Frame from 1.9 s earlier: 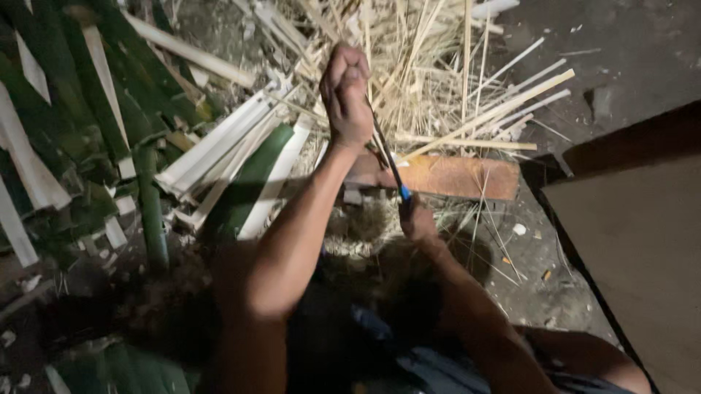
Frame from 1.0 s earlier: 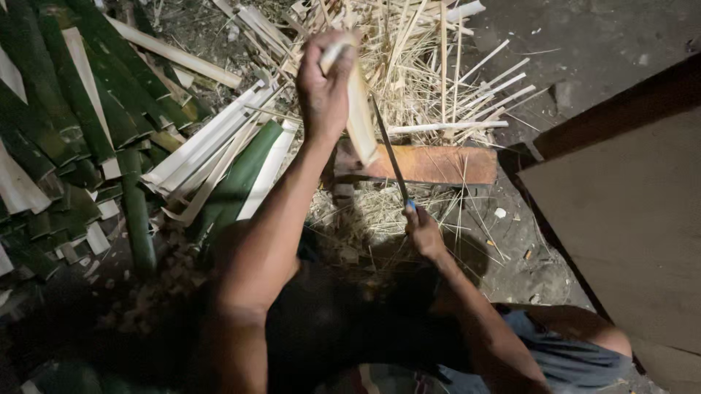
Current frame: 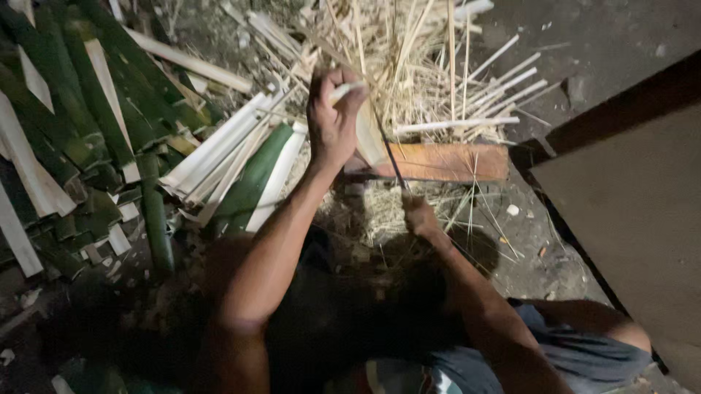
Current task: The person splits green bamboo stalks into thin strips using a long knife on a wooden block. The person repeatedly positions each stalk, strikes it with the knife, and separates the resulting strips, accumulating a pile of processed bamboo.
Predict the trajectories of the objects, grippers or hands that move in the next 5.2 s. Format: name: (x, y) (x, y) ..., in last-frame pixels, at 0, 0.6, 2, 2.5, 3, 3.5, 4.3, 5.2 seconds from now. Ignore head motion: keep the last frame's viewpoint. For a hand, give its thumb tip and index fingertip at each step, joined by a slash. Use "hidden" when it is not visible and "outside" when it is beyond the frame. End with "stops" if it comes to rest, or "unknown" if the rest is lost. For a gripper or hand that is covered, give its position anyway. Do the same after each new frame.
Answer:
long knife with blue handle: (388, 151) (385, 153) (394, 164) (389, 138) (386, 133) (396, 158) (406, 178) (381, 150)
green bamboo slat: (363, 126) (352, 130) (369, 120) (371, 116) (365, 126) (340, 89) (366, 92) (345, 126)
left hand: (364, 87)/(353, 83) (335, 83)/(329, 78) (369, 85)/(351, 82) (376, 82)/(360, 78) (369, 102)/(333, 81) (356, 95)/(339, 87) (383, 113)/(377, 110) (323, 86)/(339, 94)
right hand: (404, 196)/(402, 211) (393, 191)/(393, 210) (399, 198)/(401, 213) (397, 189)/(394, 197) (403, 198)/(397, 210) (404, 202)/(406, 213) (409, 216)/(412, 223) (399, 199)/(397, 209)

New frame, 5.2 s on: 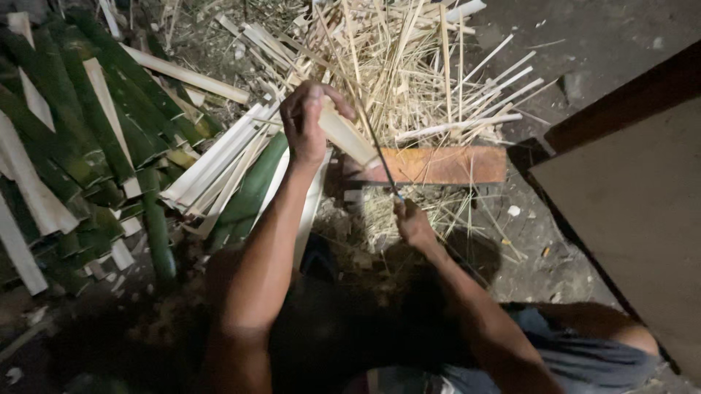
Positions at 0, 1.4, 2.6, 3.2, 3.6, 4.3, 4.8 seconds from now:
long knife with blue handle: (379, 153) (374, 120) (381, 167) (305, 183) (276, 192) (289, 167) (313, 135)
green bamboo slat: (341, 131) (358, 112) (305, 69) (218, 140) (91, 151) hidden hidden
tan bamboo slat: (312, 208) (312, 208) (312, 208) (312, 208) (312, 208) (295, 189) (279, 145)
left hand: (316, 93)/(332, 100) (377, 85)/(341, 57) (338, 125)/(323, 112) (277, 210)/(263, 199) (244, 212)/(233, 205) (298, 205)/(289, 208) (288, 188)/(268, 182)
right hand: (399, 201)/(398, 211) (393, 203)/(387, 215) (395, 209)/(396, 217) (333, 214)/(337, 217) (312, 222)/(321, 227) (327, 204)/(334, 213) (342, 192)/(344, 199)

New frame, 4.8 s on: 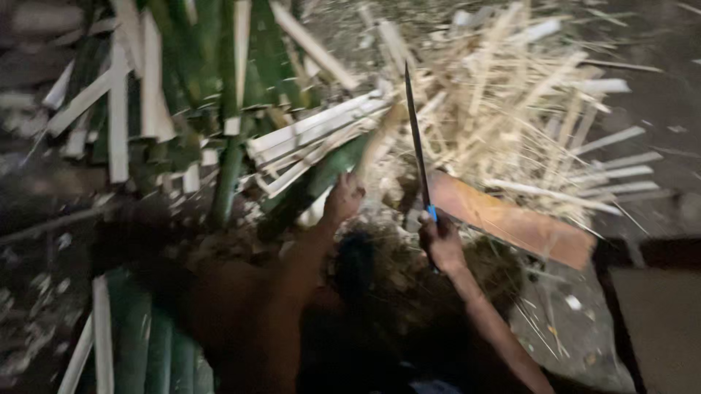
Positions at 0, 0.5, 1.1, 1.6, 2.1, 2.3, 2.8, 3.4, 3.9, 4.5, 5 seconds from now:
long knife with blue handle: (419, 153) (600, 186) (658, 214) (654, 216) (606, 184) (612, 189) (613, 170) (530, 168) (490, 194) (489, 149) (486, 190)
tan bamboo slat: (375, 148) (558, 158) (572, 241) (583, 243) (605, 245) (596, 235) (595, 234) (557, 197) (501, 191) (588, 158) (581, 173)
left hand: (362, 189)/(346, 176) (542, 193)/(531, 147) (551, 248)/(578, 206) (553, 248)/(587, 213) (569, 243)/(589, 208) (556, 240)/(585, 205) (545, 197)/(544, 139) (565, 93)/(517, 113) (532, 136)/(542, 125) (552, 134)/(563, 105) (533, 152)/(545, 144)
right hand: (424, 216)/(421, 223) (552, 277)/(561, 268) (610, 306)/(616, 279) (606, 302)/(612, 283) (601, 318)/(626, 278) (596, 309)/(630, 279) (603, 279)/(612, 269) (548, 248)/(557, 229) (473, 230)/(483, 229) (480, 229)/(487, 220) (467, 240)/(475, 240)

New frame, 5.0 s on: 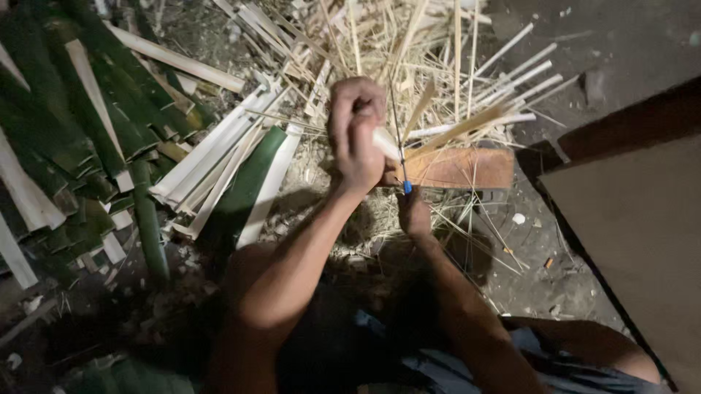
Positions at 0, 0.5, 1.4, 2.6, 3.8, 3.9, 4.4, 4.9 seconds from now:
long knife with blue handle: (400, 142) (421, 110) (423, 175) (428, 183) (410, 148) (413, 172) (404, 124) (414, 177)
tan bamboo slat: (382, 142) (384, 118) (398, 124) (402, 152) (405, 144) (402, 148) (398, 140) (370, 113)
left hand: (369, 115)/(376, 103) (388, 64)/(376, 31) (417, 65)/(405, 46) (415, 123)/(404, 117) (421, 124)/(405, 112) (421, 123)/(406, 113) (410, 103)/(395, 97) (377, 100)/(359, 91)
right hand: (399, 198)/(407, 195) (420, 188)/(424, 178) (442, 226)/(448, 220) (435, 217)/(433, 220) (418, 217)/(412, 223) stops

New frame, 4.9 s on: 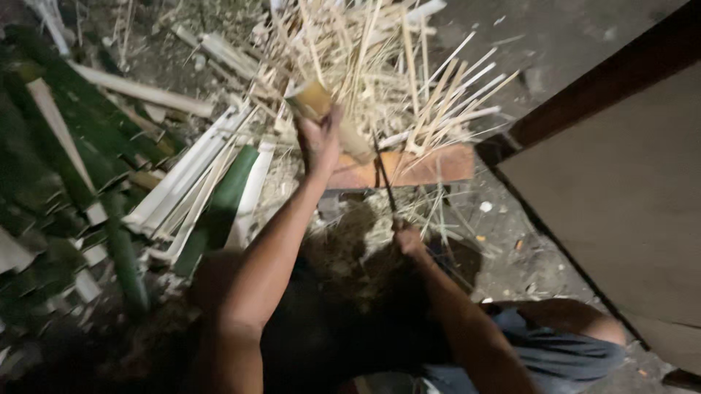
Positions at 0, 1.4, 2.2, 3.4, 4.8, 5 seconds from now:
long knife with blue handle: (386, 181) (373, 149) (392, 187) (391, 179) (241, 219) (212, 219)
tan bamboo slat: (332, 123) (353, 138) (344, 143) (342, 123) (149, 182) (55, 180)
left hand: (337, 110)/(320, 104) (341, 96)/(349, 101) (337, 110)/(333, 99) (355, 119)/(329, 104) (206, 233)/(189, 230) (120, 225)/(109, 231)
right hand: (392, 216)/(393, 224) (388, 216)/(386, 223) (404, 219)/(406, 229) (400, 215)/(399, 224) (287, 245)/(297, 258) (260, 243)/(271, 254)

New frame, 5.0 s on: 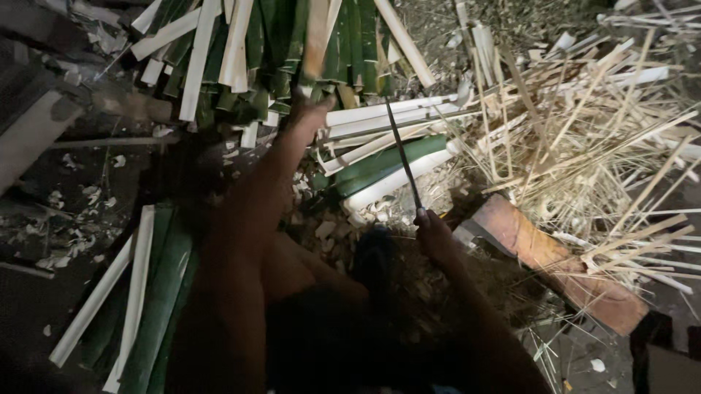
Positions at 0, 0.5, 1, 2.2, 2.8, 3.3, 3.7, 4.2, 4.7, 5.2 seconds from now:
long knife with blue handle: (404, 162) (395, 168) (400, 151) (520, 258) (690, 290) outside outside outside outside (576, 235)
tan bamboo slat: (317, 38) (314, 16) stops
green bamboo slat with pale inside: (370, 148) (370, 148) (371, 138) (582, 153) (605, 238) (613, 278) (612, 279) (616, 272) (625, 256) (555, 235)
left hand: (331, 106)/(317, 104) (346, 164)/(348, 148) (339, 162)/(336, 139) (604, 202)/(599, 155) (637, 293)/(665, 236) (658, 289)/(679, 287) (666, 288)/(689, 291) (664, 266)/(684, 262) unknown
right hand: (422, 212)/(417, 226) (405, 213)/(406, 224) (408, 206)/(408, 219) (510, 305)/(507, 310) (612, 352)/(622, 341) (674, 373)/(681, 348) (659, 372)/(674, 351) (666, 366)/(673, 354) (697, 363)/outside (574, 283)/(578, 292)

